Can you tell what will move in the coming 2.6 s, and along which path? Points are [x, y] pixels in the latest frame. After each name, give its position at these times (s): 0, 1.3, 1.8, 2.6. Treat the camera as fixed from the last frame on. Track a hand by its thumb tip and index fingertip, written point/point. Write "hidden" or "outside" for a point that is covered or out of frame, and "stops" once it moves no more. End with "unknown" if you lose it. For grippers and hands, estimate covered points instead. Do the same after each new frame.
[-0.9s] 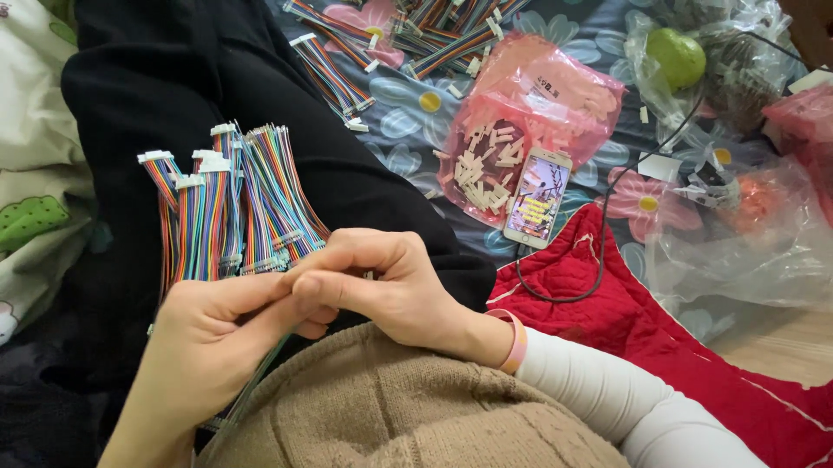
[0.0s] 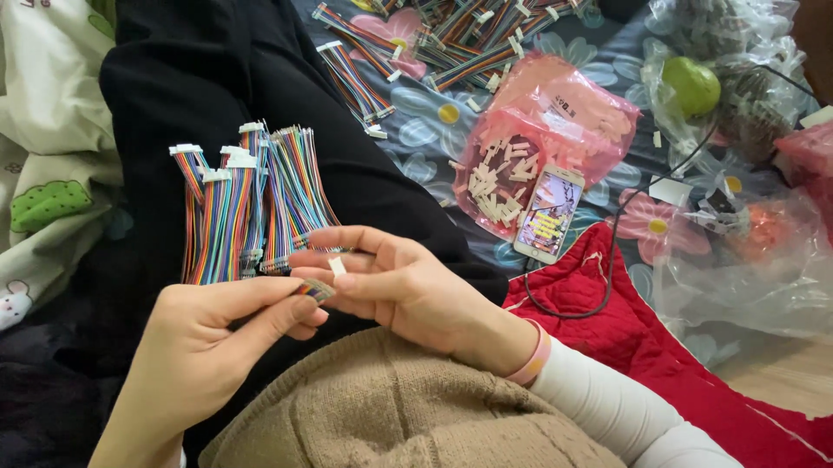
multicolored ribbon cable: [314, 291] [317, 310] [324, 325] [255, 360]
small white plastic connector: [337, 266] [315, 295] [318, 307] [339, 299]
left hand: [305, 310]/[323, 301] [309, 326]/[329, 315] [315, 340]/[336, 343] [313, 338]/[321, 355]
right hand: [334, 282]/[313, 244] [330, 307]/[304, 266] [326, 320]/[310, 317] [346, 310]/[329, 299]

